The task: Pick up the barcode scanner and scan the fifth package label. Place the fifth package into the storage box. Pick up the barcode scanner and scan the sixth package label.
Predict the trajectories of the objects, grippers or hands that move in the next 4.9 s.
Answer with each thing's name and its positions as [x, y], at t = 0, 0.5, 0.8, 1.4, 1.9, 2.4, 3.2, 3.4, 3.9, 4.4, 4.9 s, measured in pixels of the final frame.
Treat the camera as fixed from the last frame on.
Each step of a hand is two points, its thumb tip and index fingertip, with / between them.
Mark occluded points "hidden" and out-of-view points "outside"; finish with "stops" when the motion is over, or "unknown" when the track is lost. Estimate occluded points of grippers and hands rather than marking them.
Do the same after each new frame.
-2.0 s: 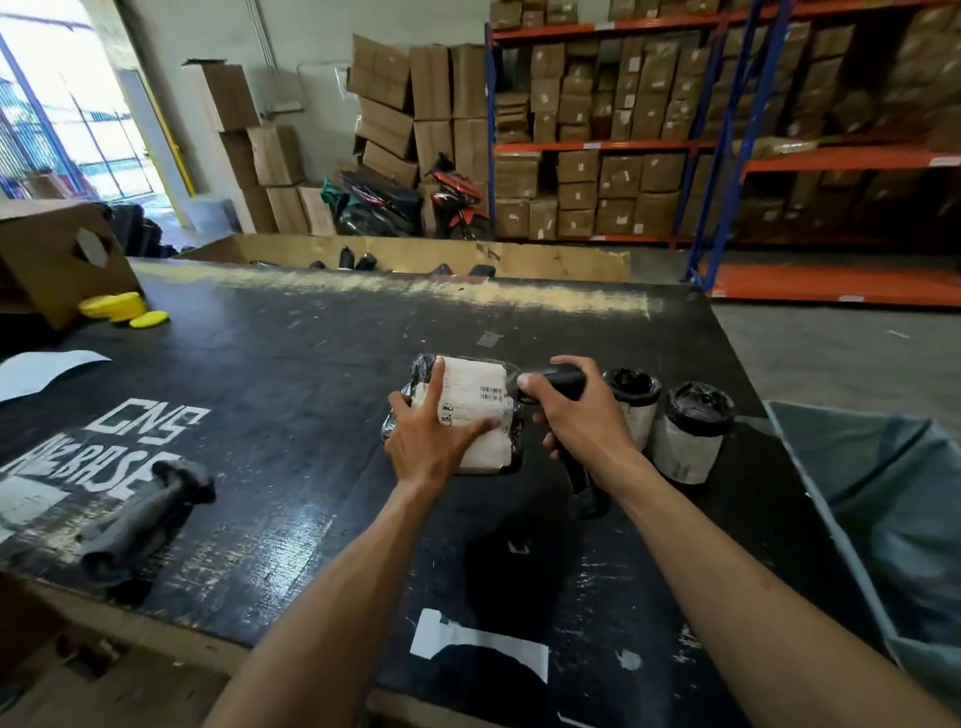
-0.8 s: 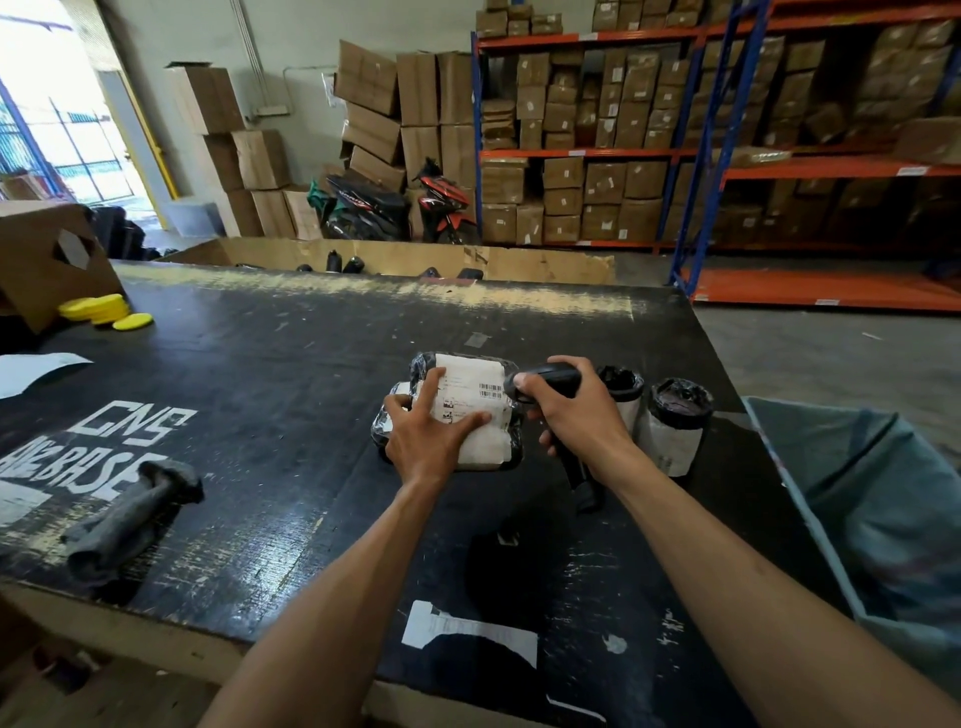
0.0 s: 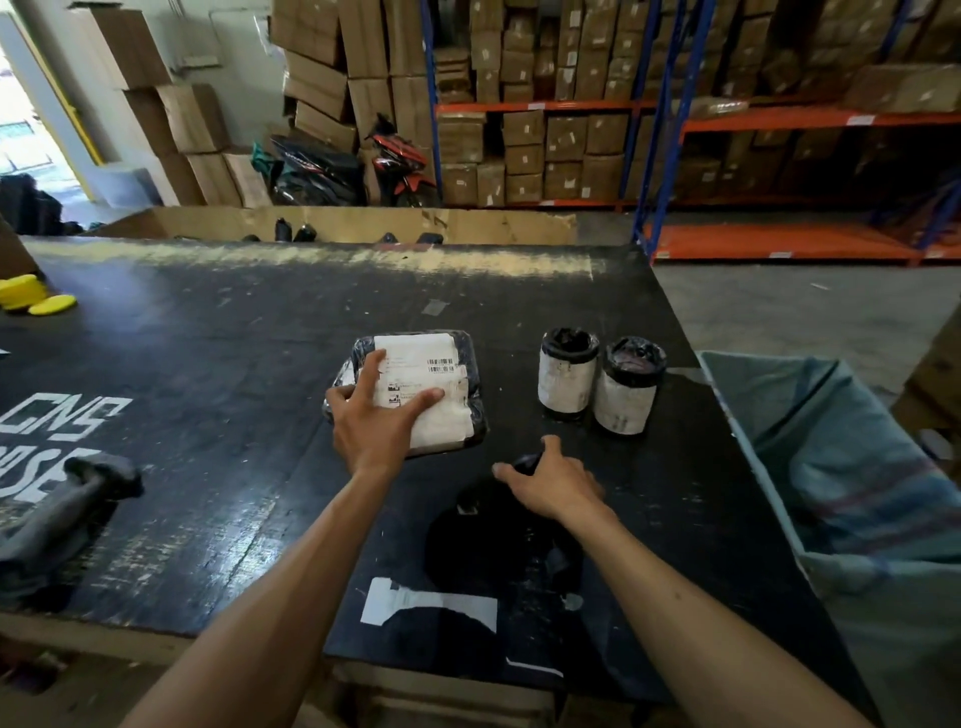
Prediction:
black handheld barcode scanner: [544, 507] [538, 504] [538, 504] [538, 504] [538, 504] [538, 504] [538, 504] [538, 504] [538, 504] [540, 514] [495, 467]
flat black-wrapped package with white label: [417, 392] [643, 346] [812, 352] [783, 465] [719, 455] [723, 455] hidden hidden hidden hidden hidden
flat black bubble-wrapped package with white label: [342, 390] [342, 390] [342, 390] [342, 390] [342, 390] [342, 390] [342, 390] [342, 390] [380, 390] [394, 394] [401, 403]
left hand: [442, 387]/[382, 350] [659, 338]/[599, 296] [787, 321]/[758, 307] [751, 434]/[728, 404] [741, 438]/[727, 403] [745, 438]/[727, 403] [744, 406]/[718, 405] [683, 340]/[669, 342] [400, 352]/[378, 353] [385, 378]/[354, 367] [393, 392]/[378, 375]
right hand: [496, 458]/[545, 436] [702, 313]/[697, 285] [824, 335]/[855, 299] [777, 455]/[794, 439] [717, 452]/[734, 434] [718, 457]/[737, 438] [759, 413]/[774, 416] [713, 347]/[729, 355] [490, 397]/[525, 382] [491, 458]/[533, 442] [459, 416]/[482, 423]

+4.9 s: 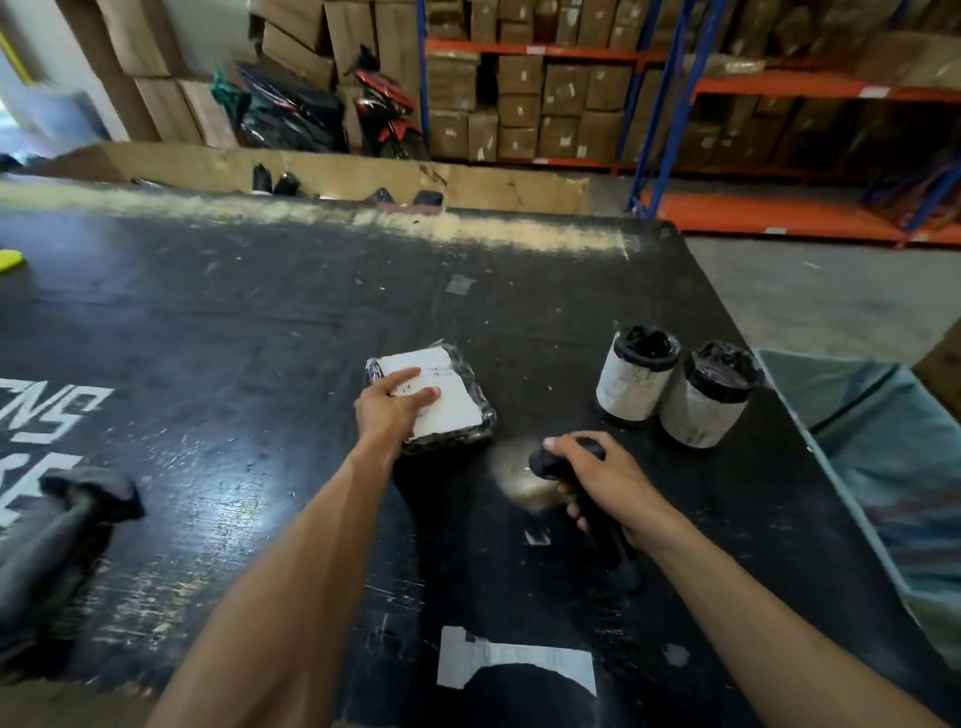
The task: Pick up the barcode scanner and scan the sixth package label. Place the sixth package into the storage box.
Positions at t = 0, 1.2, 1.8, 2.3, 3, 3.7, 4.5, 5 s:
black handheld barcode scanner: [592, 504] [588, 421] [616, 444] [641, 534] stops
flat black bubble-wrapped package with white label: [431, 396] [458, 391] [470, 392] [500, 392] [770, 397] [780, 533] [749, 556] [764, 552]
left hand: [442, 396]/[421, 373] [483, 408]/[452, 347] [501, 408]/[470, 349] [541, 412]/[496, 354] [821, 358]/[810, 335] [822, 443]/[792, 409] stops
right hand: [543, 440]/[559, 442] [530, 353]/[548, 345] [553, 379]/[580, 369] [600, 464]/[643, 462] [846, 408]/[883, 343] [825, 512]/[824, 483] [790, 539]/[801, 507] [794, 521]/[810, 508]

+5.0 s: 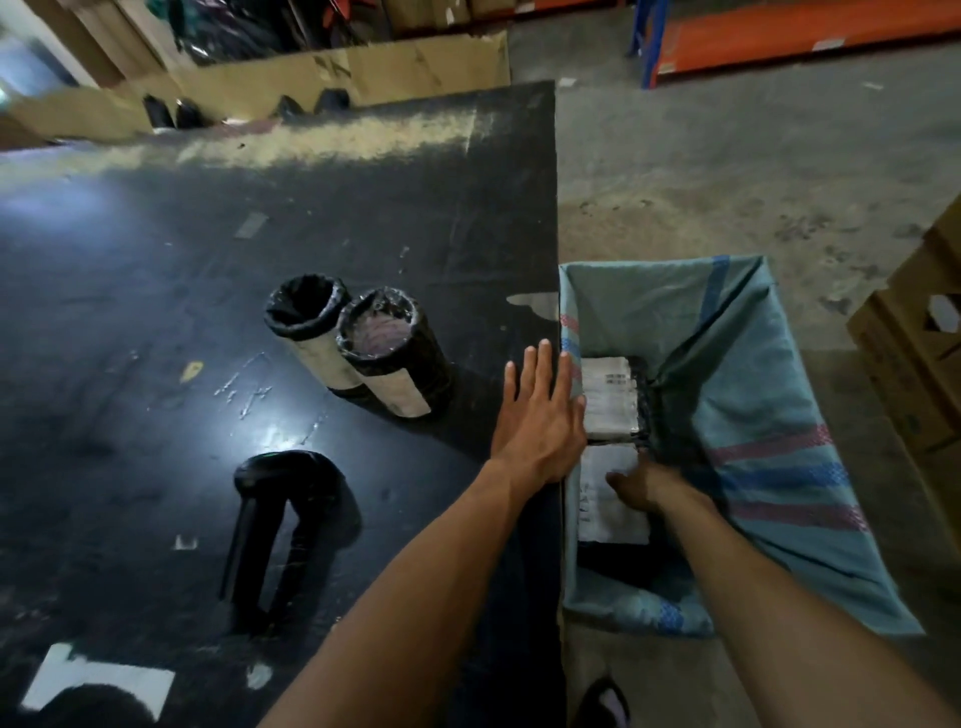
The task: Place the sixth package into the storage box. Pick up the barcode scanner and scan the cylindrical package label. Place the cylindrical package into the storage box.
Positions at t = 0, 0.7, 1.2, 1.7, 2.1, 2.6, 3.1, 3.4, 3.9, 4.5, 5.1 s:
black handheld barcode scanner: [263, 525] [263, 525] [265, 537] [259, 515] [193, 468] [204, 455] [212, 457] [241, 467] [338, 523] [330, 506] [330, 506]
black cylindrical package with white label: [315, 330] [315, 330] [313, 347] [225, 370] [179, 369] [173, 363] [182, 364] [186, 369] [203, 390] [228, 315] [728, 375]
left hand: [578, 395]/[560, 351] [381, 278]/[403, 247] [289, 368]/[303, 289] [214, 405]/[214, 355] [161, 407]/[159, 349] [167, 402]/[164, 343] [172, 398]/[172, 340] [186, 404]/[180, 346] [205, 421]/[197, 361] [243, 372]/[180, 252] [610, 372]/[594, 313]
right hand: [605, 471]/[646, 450] [439, 411]/[513, 371] [214, 525]/[314, 452] [223, 491]/[270, 435] [115, 406]/[214, 368] [128, 379]/[211, 344] [137, 387]/[224, 350] [170, 395]/[257, 361] [293, 466]/[357, 451] [283, 343]/[385, 316] [705, 364]/[770, 363]

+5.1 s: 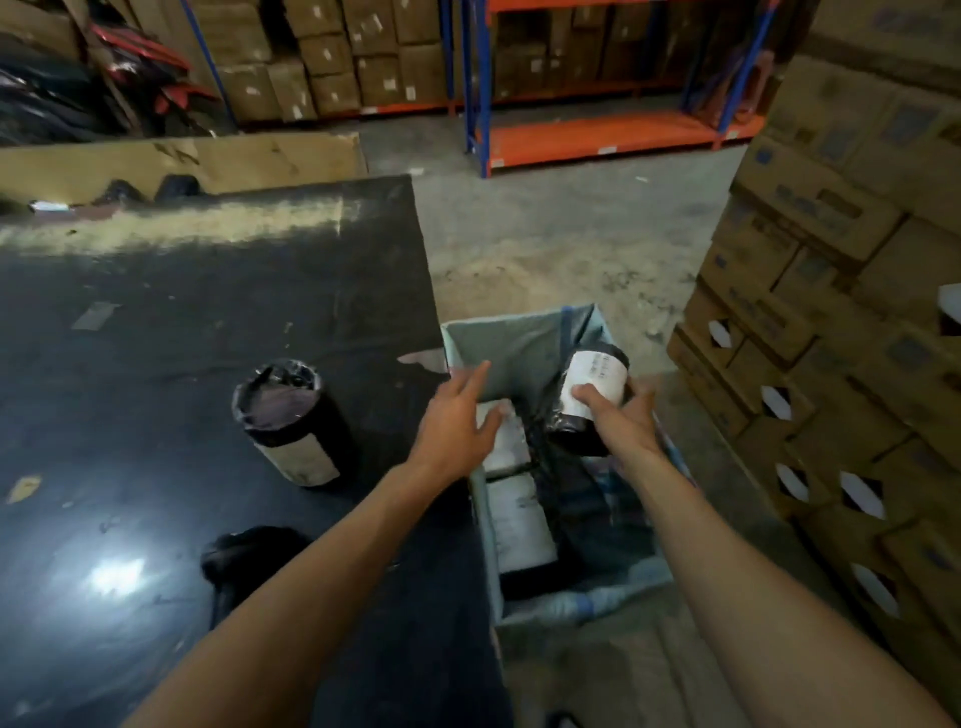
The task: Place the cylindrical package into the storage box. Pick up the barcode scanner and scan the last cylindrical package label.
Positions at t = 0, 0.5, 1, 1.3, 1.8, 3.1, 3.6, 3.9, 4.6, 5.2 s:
black handheld barcode scanner: [240, 578] [240, 578] [240, 578] [240, 578] [240, 578] [263, 616] [123, 570] [62, 584] [90, 580] [255, 588]
black cylindrical package with white label: [589, 395] [558, 438] [545, 445] [543, 440] [548, 429] stops
black cylindrical package with purplish top: [293, 425] [293, 425] [293, 425] [293, 425] [293, 425] [202, 443] [52, 499] [12, 504] [18, 505] [62, 517]
left hand: [500, 405]/[478, 358] [476, 391]/[457, 357] [475, 392]/[456, 357] [472, 393]/[457, 359] [475, 393]/[456, 363] [196, 476]/[230, 422] [55, 528]/[45, 466] [19, 534]/[3, 472] [41, 525]/[26, 463] [84, 533]/[63, 475]
right hand: [571, 388]/[615, 381] [548, 427]/[571, 419] [542, 435]/[568, 422] [545, 426]/[569, 421] [539, 416]/[556, 417] [224, 583]/[265, 516] [41, 506]/[111, 460] outside/[48, 463] outside/[82, 457] [197, 550]/[275, 507]

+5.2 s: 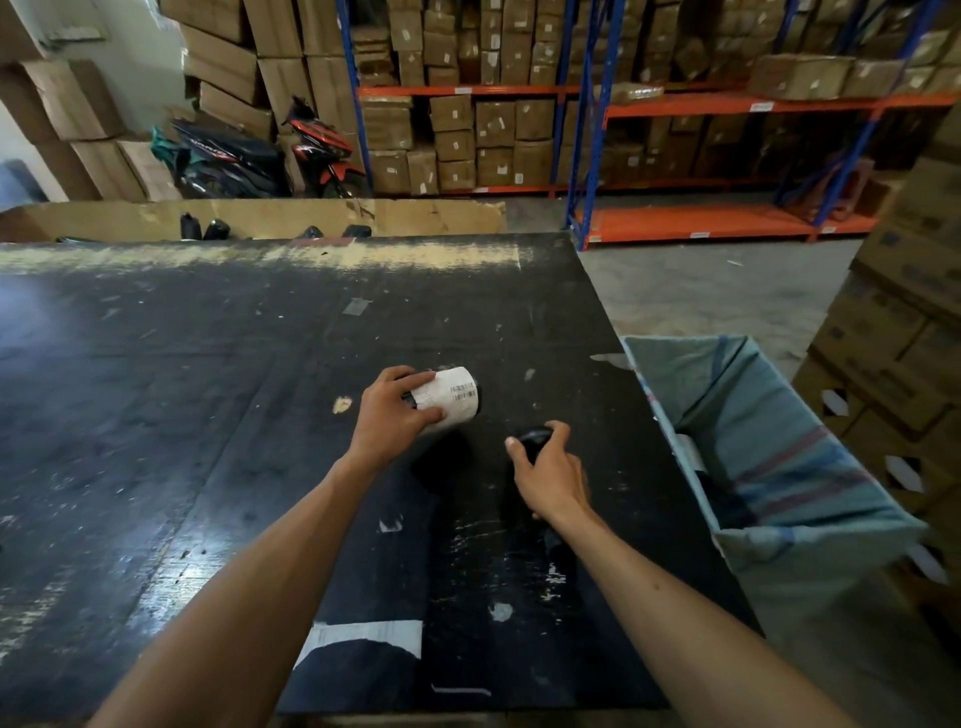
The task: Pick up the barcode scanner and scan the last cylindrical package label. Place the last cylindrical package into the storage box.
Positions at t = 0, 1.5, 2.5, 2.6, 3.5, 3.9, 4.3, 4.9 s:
black handheld barcode scanner: [541, 473] [542, 486] [542, 486] [542, 486] [542, 486] [542, 486] [543, 481] [615, 405]
black cylindrical package with purplish top: [438, 398] [747, 470] [700, 502] [701, 499] [712, 498] [720, 498] [720, 498] hidden
left hand: [443, 414]/[430, 377] [689, 403]/[654, 376] [666, 404]/[645, 373] [666, 404]/[644, 374] [602, 349]/[585, 350] [492, 458]/[471, 442] [498, 469]/[472, 443] [500, 467]/[473, 439]
right hand: [510, 437]/[547, 425] [737, 469]/[771, 456] [699, 496]/[720, 488] [701, 492]/[720, 484] [684, 391]/[690, 386] [557, 437]/[572, 423] [528, 449]/[559, 429] [609, 372]/[635, 362]

